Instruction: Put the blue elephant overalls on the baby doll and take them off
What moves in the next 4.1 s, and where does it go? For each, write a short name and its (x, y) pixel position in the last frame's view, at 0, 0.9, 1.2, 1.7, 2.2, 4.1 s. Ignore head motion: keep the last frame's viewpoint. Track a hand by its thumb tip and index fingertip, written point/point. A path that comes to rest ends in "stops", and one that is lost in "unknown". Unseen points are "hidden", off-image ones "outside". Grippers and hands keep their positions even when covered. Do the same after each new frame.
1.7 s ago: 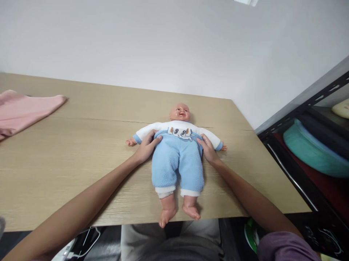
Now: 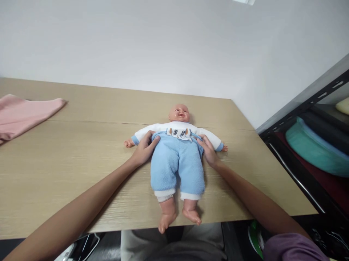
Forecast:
left hand: (161, 136)/(158, 139) (159, 134)/(157, 134) (158, 135)/(157, 135) (157, 141)/(158, 141) (145, 137)/(146, 135) (162, 125)/(161, 126)
right hand: (197, 139)/(196, 140) (176, 125)/(171, 121) (156, 133)/(147, 133) (162, 125)/(151, 120) (164, 129)/(152, 131) (175, 128)/(178, 125)

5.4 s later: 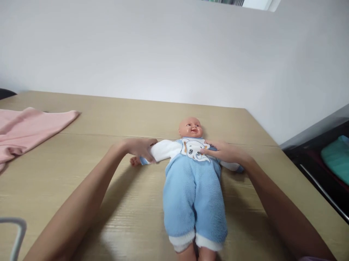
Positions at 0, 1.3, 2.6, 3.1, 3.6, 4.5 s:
left hand: (154, 160)/(158, 148) (222, 161)/(223, 158) (214, 148)/(212, 148) (204, 142)/(207, 139) (199, 141)/(203, 138) (203, 138)/(200, 136)
right hand: (200, 152)/(200, 150) (217, 156)/(220, 145) (218, 148)/(212, 152) (213, 137)/(211, 141) (215, 137)/(211, 138) (219, 161)/(218, 163)

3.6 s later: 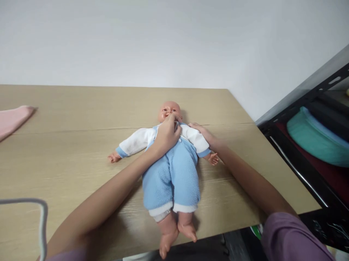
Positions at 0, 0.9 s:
right hand: (192, 121)/(190, 122) (196, 143)/(196, 145)

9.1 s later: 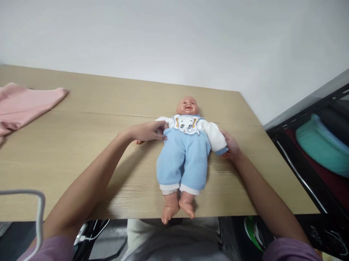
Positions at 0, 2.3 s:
blue elephant overalls: (183, 154) (190, 249)
left hand: (167, 140)/(165, 133) outside

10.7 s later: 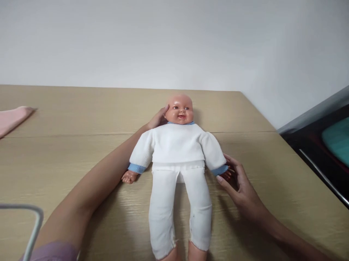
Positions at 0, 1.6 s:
left hand: (168, 102)/(184, 111) (174, 113)/(178, 110)
right hand: (219, 174)/(222, 156) (217, 181)/(221, 161)

